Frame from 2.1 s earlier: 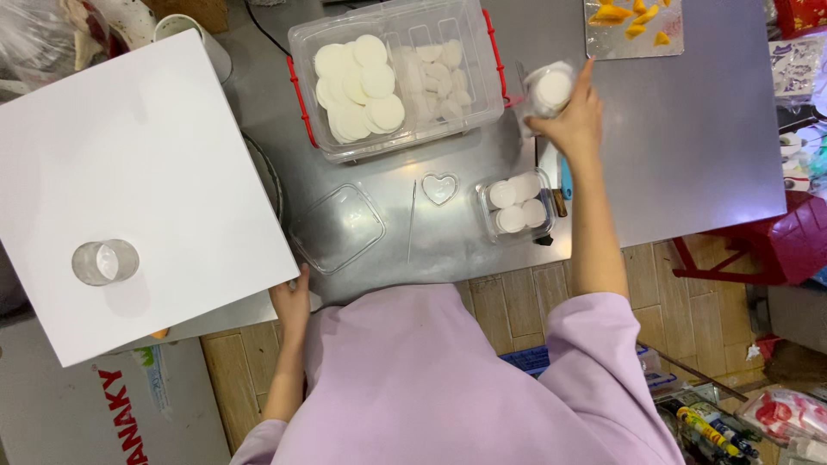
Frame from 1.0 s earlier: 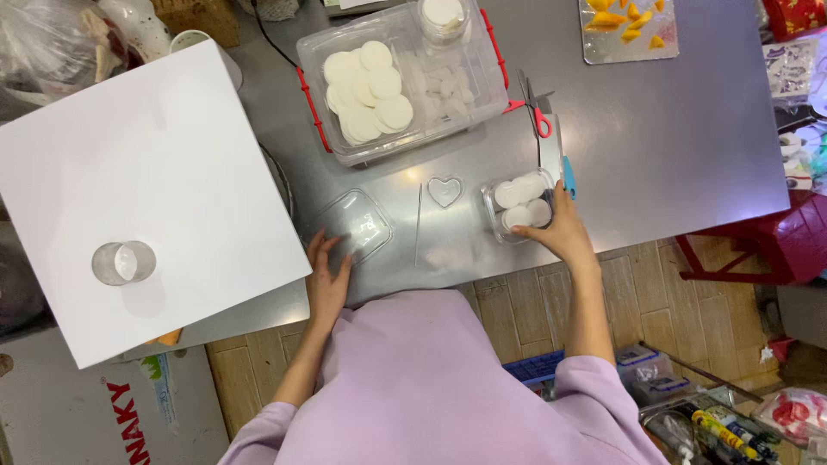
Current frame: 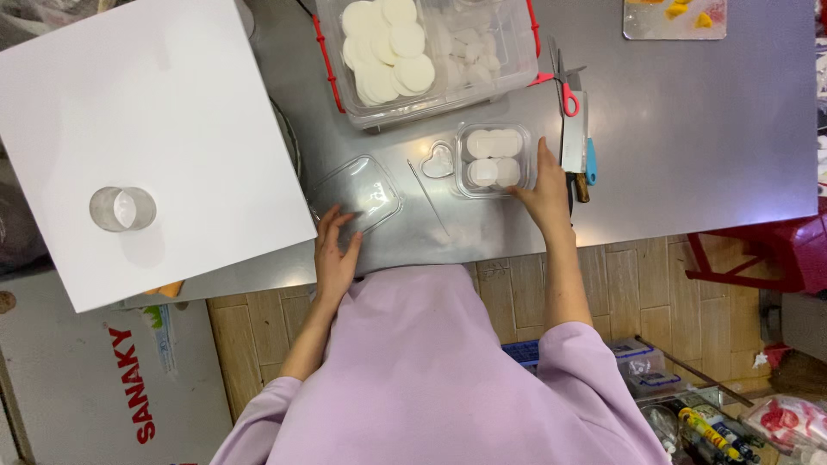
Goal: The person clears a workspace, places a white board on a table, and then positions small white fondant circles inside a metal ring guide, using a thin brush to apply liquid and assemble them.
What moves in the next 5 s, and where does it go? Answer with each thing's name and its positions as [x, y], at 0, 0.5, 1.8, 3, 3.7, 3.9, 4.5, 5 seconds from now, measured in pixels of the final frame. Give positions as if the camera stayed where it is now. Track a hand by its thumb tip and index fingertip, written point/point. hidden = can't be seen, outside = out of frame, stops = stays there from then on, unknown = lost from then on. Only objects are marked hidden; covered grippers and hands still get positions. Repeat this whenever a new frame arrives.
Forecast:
stack of white fondant circles: hidden [424, 56] [406, 196] [473, 189] [460, 192] [458, 190] [456, 189] [447, 110]
left hand: [359, 233]/[351, 217] [359, 235]/[354, 222] [406, 225]/[391, 207] [380, 62]/[400, 24] [381, 67]/[395, 16] [379, 69]/[394, 24] [384, 63]/[393, 38] [427, 140]/[440, 104]
right hand: [506, 192]/[545, 137] [414, 62]/[423, 41] [424, 199]/[431, 197] [494, 193]/[464, 187] [477, 192]/[450, 188] [475, 191]/[448, 187] [471, 189]/[448, 186] [487, 110]/[438, 99]

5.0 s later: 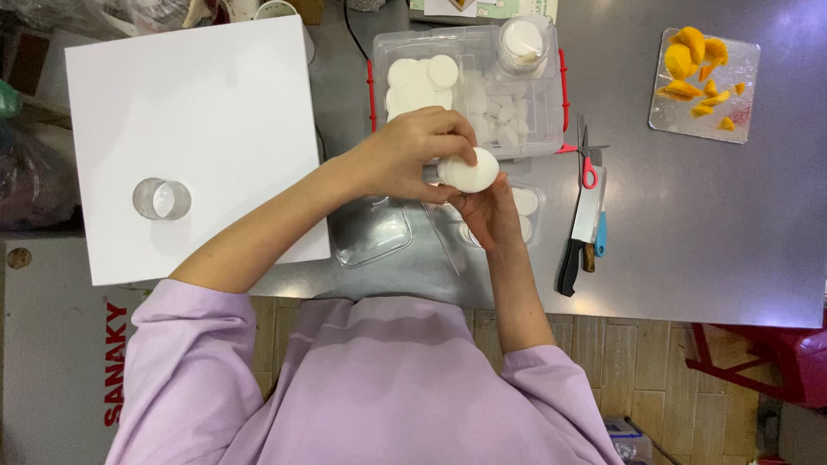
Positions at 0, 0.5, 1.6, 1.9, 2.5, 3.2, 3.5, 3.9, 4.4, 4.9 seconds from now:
stack of white fondant circles: [470, 169] [464, 209] [308, 137] [267, 118] stops
thin white fondant circle: hidden hidden hidden hidden hidden hidden hidden [219, 136] [165, 240] [164, 223]
left hand: [447, 192]/[465, 164] [458, 235]/[440, 208] [307, 125]/[289, 103] [417, 109]/[423, 80] [418, 93]/[418, 54] [292, 133]/[263, 88] [288, 123]/[260, 73] [246, 173]/[210, 119] [123, 240]/[105, 211] [148, 217]/[118, 196]
right hand: [507, 174]/[464, 155] [483, 218]/[455, 186] [448, 211]/[445, 209] [450, 235]/[446, 231] [457, 248]/[455, 243] [413, 264]/[412, 255] [410, 265]/[408, 257] [378, 226]/[381, 221] [197, 234]/[200, 229] [183, 212]/[204, 206]

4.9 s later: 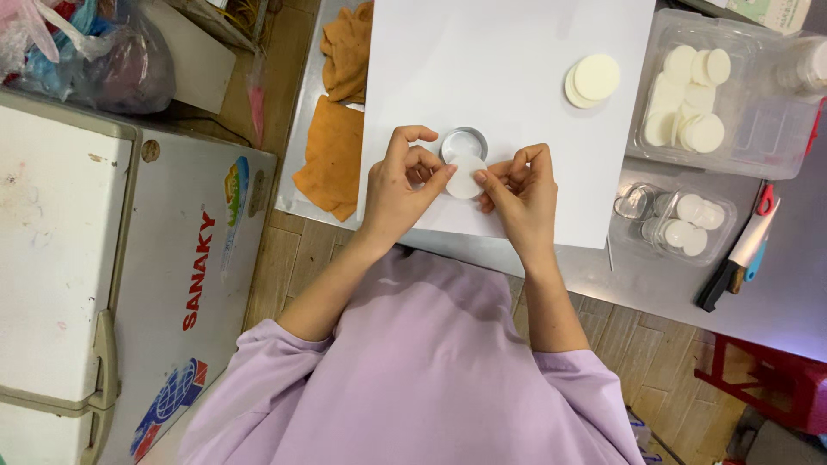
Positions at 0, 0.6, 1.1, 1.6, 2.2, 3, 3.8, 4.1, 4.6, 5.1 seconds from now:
thin white fondant circle: [465, 177] [463, 172] [460, 171] [461, 165] [453, 169] [452, 151] hidden hidden hidden hidden
thin white fondant circle: hidden hidden hidden hidden hidden hidden hidden [585, 95] [590, 93] [459, 177]
left hand: [452, 167]/[431, 139] [451, 168]/[434, 139] [449, 165]/[442, 155] [459, 168]/[446, 162] [444, 160]/[436, 158] [447, 153]/[446, 150] [429, 163]/[424, 143] [432, 164]/[428, 144] [432, 168]/[428, 147] [443, 171]/[433, 182]
right hand: [480, 168]/[516, 169] [480, 160]/[515, 159] [473, 160]/[509, 159] [470, 166]/[473, 158] [465, 176]/[469, 166] [576, 110]/[612, 75] [616, 87]/[629, 71] [560, 123]/[601, 79] [555, 122]/[602, 74] [453, 207]/[472, 148]

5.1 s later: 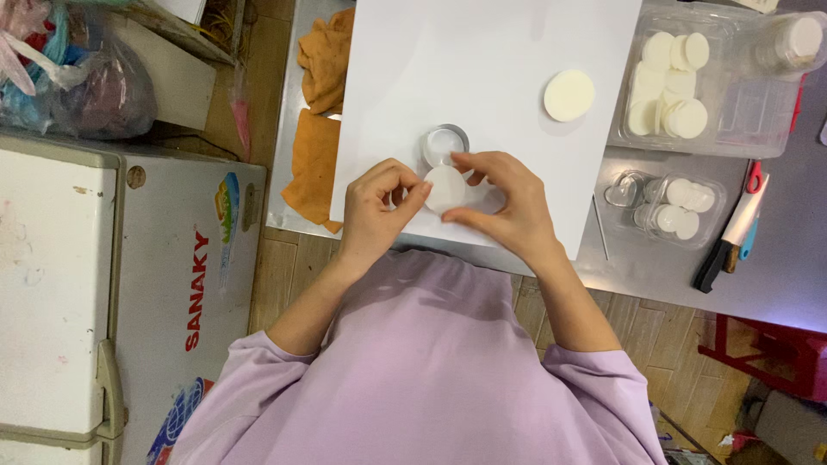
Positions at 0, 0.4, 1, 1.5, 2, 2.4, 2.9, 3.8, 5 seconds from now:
left hand: [429, 184]/[419, 195] [430, 174]/[420, 185] [431, 181]/[416, 195] [430, 184]/[415, 198] [433, 185]/[416, 201] [438, 184]/[423, 181] [451, 186]/[440, 179] [446, 188]/[448, 168] [437, 203]/[436, 169]
right hand: [441, 220]/[456, 159] [465, 179]/[478, 150] [466, 183]/[485, 150] [461, 182]/[482, 148] [461, 181]/[482, 148] [461, 181]/[480, 151] [464, 181]/[464, 173] [526, 155]/[542, 136] [577, 85]/[597, 69]

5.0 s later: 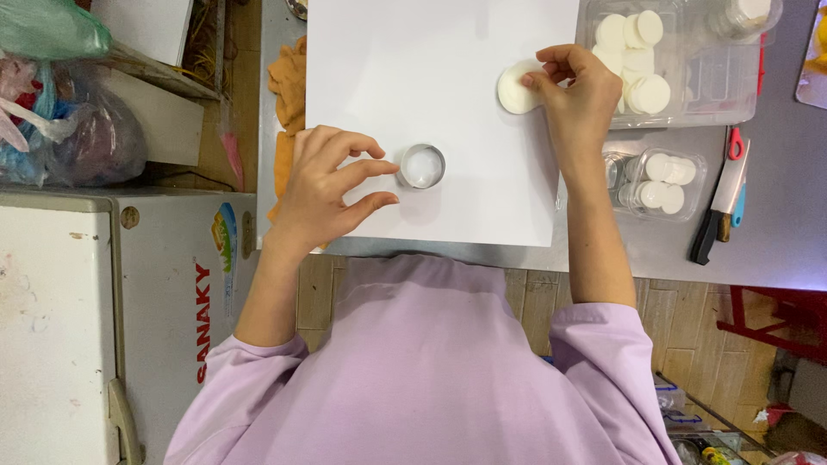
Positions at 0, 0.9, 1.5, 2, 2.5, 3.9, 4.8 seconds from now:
thin white fondant circle: [522, 84] [427, 191] [424, 187] [419, 186] [419, 184] [423, 184] hidden
thin white fondant circle: hidden hidden hidden hidden hidden [518, 81] [496, 133]
left hand: [400, 205]/[394, 172] [403, 187]/[390, 194] [407, 186]/[394, 194] [402, 182]/[390, 193] [415, 192]/[408, 186] [418, 184]/[400, 179] [404, 174]/[385, 174]
right hand: [528, 75]/[543, 58] [433, 191]/[457, 175] [442, 185]/[465, 174] [436, 184]/[460, 171] [432, 183]/[458, 169] [503, 99]/[538, 74] [507, 120]/[516, 112]

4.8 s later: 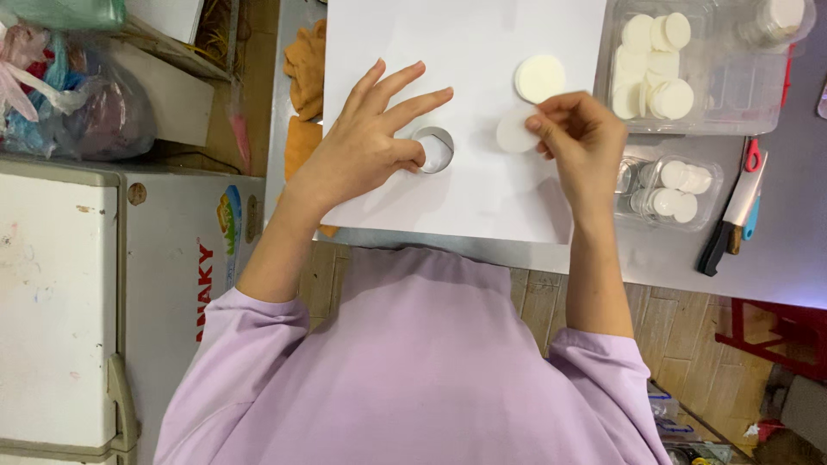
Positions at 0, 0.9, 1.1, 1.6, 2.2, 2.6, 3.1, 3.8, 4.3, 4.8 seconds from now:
thin white fondant circle: [518, 129] [429, 174] [427, 172] [427, 173] [428, 161] [430, 171] hidden hidden hidden hidden
thin white fondant circle: hidden hidden hidden hidden hidden hidden hidden [542, 71] [519, 121] [439, 166]
left hand: [422, 166]/[403, 165] [412, 170]/[401, 175] [411, 168]/[400, 175] [412, 167]/[400, 176] [430, 174]/[419, 170] [421, 171]/[412, 164] [433, 184]/[420, 165] [422, 179]/[416, 161] [438, 175]/[427, 161] [421, 164]/[410, 171]
right hand: [531, 117]/[541, 109] [449, 169]/[472, 162] [448, 165]/[471, 159] [444, 161]/[469, 153] [438, 173]/[456, 164] [455, 173]/[446, 172] [469, 157]/[480, 129] [536, 85]/[567, 56] [530, 113]/[549, 104] [446, 155]/[485, 141]

